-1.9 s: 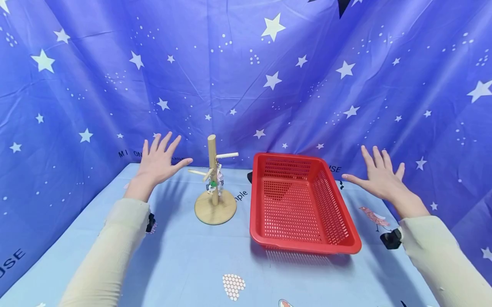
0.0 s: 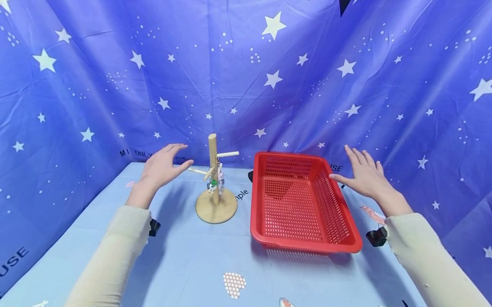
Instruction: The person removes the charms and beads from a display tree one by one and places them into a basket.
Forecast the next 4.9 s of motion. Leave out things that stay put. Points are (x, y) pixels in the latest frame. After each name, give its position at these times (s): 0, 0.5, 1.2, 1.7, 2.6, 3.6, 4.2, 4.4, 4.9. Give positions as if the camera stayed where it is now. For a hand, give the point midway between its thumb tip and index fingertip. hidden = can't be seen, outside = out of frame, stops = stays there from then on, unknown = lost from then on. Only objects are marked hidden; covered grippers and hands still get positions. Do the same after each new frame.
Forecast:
left hand: (192, 153) (192, 157) (192, 163) (193, 166) (194, 170) stops
right hand: (344, 161) (338, 163) (327, 167) (318, 169) (309, 172) (290, 175) (271, 173) (264, 173) (251, 173)

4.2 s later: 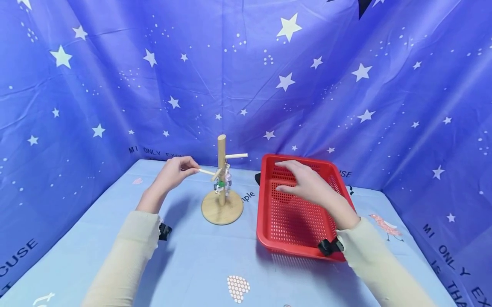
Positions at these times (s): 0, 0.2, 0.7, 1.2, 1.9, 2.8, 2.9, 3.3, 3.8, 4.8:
pink and white charm keychain: (228, 175) (228, 175) (228, 175) (228, 175) (228, 175) (228, 177) (228, 177) (231, 177) (235, 175) (243, 175)
right hand: (280, 176) (273, 176) (260, 175) (243, 175) (233, 166) (231, 161) (231, 160) (235, 160) (239, 161) (248, 161)

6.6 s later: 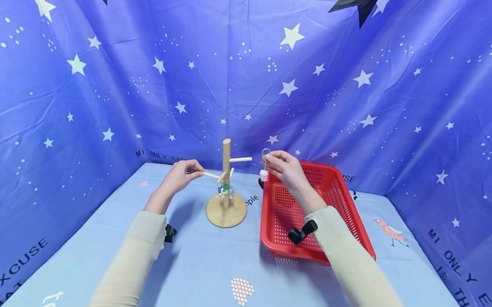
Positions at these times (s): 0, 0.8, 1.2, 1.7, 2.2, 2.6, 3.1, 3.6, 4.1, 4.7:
pink and white charm keychain: (264, 172) (273, 173) (275, 174) (278, 180) (277, 187) (274, 195) stops
right hand: (272, 156) (282, 158) (284, 159) (287, 165) (283, 173) (281, 182) (284, 185) (285, 184) (288, 184) (290, 187)

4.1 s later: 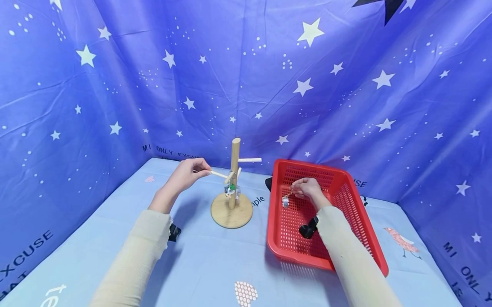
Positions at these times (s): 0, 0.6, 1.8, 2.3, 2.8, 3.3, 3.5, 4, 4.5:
right hand: (296, 186) (298, 190) (304, 194) (305, 191) (302, 187) (299, 182) (298, 181) (291, 178) (283, 177)

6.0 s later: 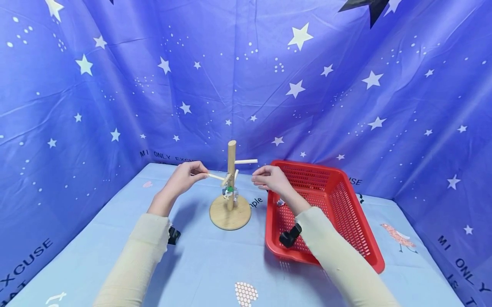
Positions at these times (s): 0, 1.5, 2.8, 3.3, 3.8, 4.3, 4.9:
pale bead bracelet: (236, 194) (236, 194) (237, 192) (238, 188) (238, 184) (239, 180) (241, 175)
right hand: (256, 178) (239, 187) (239, 187) (241, 184) (241, 179) (242, 175) (244, 170)

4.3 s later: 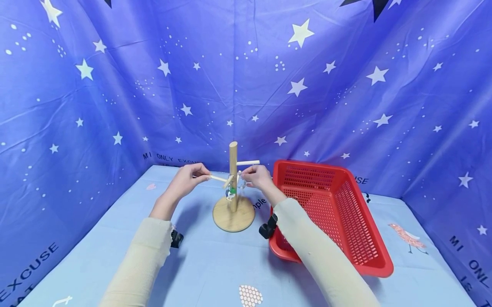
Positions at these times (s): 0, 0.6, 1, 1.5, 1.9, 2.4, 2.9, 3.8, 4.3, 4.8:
pale bead bracelet: (241, 181) (244, 176) (247, 174) (254, 171) (262, 169) (274, 166) (284, 167) (294, 176) (298, 184) (301, 190)
right hand: (245, 176) (247, 171) (252, 168) (261, 165) (269, 163) (281, 161) (292, 161) (302, 171) (306, 181) (310, 190)

